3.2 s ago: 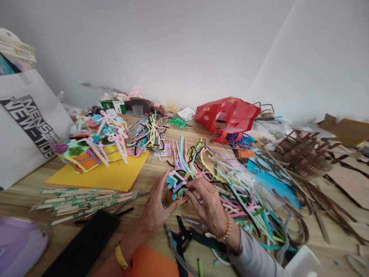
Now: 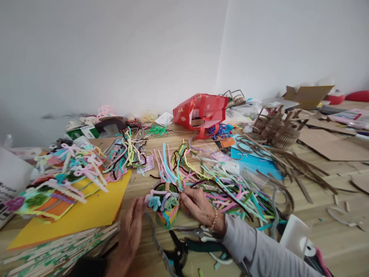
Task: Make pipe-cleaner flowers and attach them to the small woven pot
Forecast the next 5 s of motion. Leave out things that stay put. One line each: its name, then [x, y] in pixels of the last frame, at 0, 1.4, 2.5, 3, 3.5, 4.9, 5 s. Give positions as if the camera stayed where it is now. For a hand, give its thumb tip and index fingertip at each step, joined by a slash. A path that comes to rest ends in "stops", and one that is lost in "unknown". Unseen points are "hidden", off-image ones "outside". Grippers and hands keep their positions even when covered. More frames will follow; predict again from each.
small woven pot with pipe-cleaner flowers: [165, 205] [164, 199] [159, 201] [155, 209] [155, 208] [157, 201] [153, 204]
left hand: [145, 197]/[147, 211] [156, 212]/[145, 191] [140, 205]/[143, 204] [140, 206]/[141, 194] [141, 206]/[143, 191] [145, 210]/[145, 208] [149, 212]/[149, 209]
right hand: [182, 196]/[190, 207] [184, 201]/[178, 204] [178, 212]/[173, 212] [176, 213]/[174, 213] [175, 214]/[174, 212] [176, 210]/[175, 209] [175, 213]/[171, 206]

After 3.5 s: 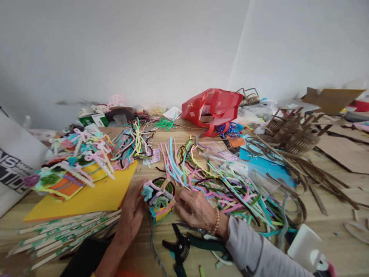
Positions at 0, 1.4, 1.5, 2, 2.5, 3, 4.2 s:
small woven pot with pipe-cleaner flowers: [160, 200] [163, 194] [159, 195] [153, 195] stops
left hand: [146, 196]/[148, 181] [152, 200]/[150, 199] [156, 203]/[155, 200] [179, 209]/[175, 191] [172, 224]/[168, 203] [149, 219]/[130, 205] [153, 203]/[142, 184]
right hand: [179, 208]/[178, 206] [180, 204]/[179, 203] [179, 207]/[175, 200] [181, 201]/[176, 201] [183, 199]/[178, 199] stops

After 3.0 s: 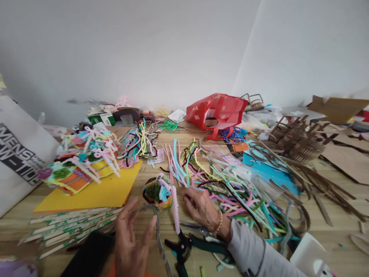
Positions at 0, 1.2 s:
left hand: [154, 216]/[136, 202] [158, 201]/[148, 182]

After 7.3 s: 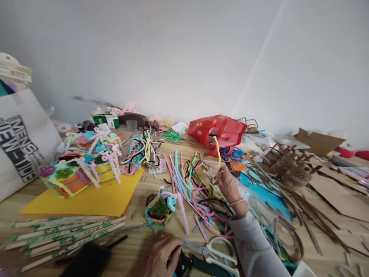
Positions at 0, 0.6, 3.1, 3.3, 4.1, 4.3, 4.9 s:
yellow pipe cleaner: hidden [177, 260] [166, 264] [154, 276] [179, 238] [178, 238] [179, 243]
left hand: [177, 249]/[185, 253] [179, 233]/[185, 249] [170, 236]/[180, 254] [174, 239]/[174, 255] [177, 239]/[178, 248] [175, 239]/[177, 247] [179, 243]/[180, 253]

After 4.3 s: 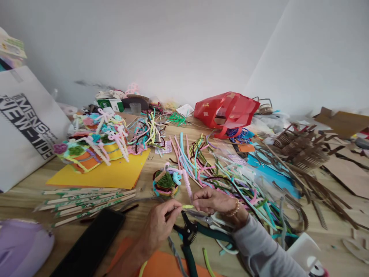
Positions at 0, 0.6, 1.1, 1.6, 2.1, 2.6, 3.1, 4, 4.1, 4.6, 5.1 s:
yellow pipe cleaner: [183, 208] [184, 212] [182, 209] [183, 207] [183, 206] [179, 202] [164, 242] [154, 254] [153, 256] [156, 252] [151, 260]
left hand: [180, 208]/[182, 215] [184, 211]/[185, 219] [183, 209]/[183, 217] [182, 209]/[183, 218] [182, 208]/[181, 213] [179, 205]/[181, 209] [184, 206]/[182, 207] [183, 206]/[180, 213] stops
right hand: [194, 206]/[199, 213] [192, 207]/[192, 211] [189, 208]/[187, 213] [190, 206]/[188, 210] [187, 208]/[187, 208] [179, 206]/[180, 206] [182, 209]/[177, 206] [185, 200]/[186, 206] [186, 199]/[187, 206] [184, 202]/[184, 206] [185, 202]/[187, 210]

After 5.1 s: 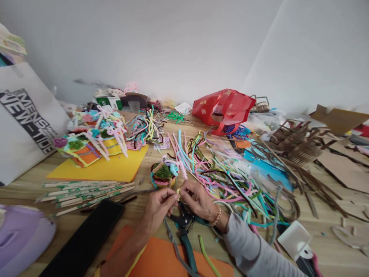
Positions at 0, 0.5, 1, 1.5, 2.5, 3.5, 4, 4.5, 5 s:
yellow pipe cleaner: [148, 244] [148, 239] [147, 239] [154, 228] [153, 228] [156, 228] [156, 228] [157, 232] [157, 232]
right hand: [181, 192]/[183, 199] [180, 193]/[179, 194] [180, 193]/[178, 197] [180, 194]/[178, 193] [180, 202]/[176, 199] [180, 202]/[178, 200] [179, 201]/[180, 201] [180, 200]/[181, 201] [178, 200]/[175, 193]

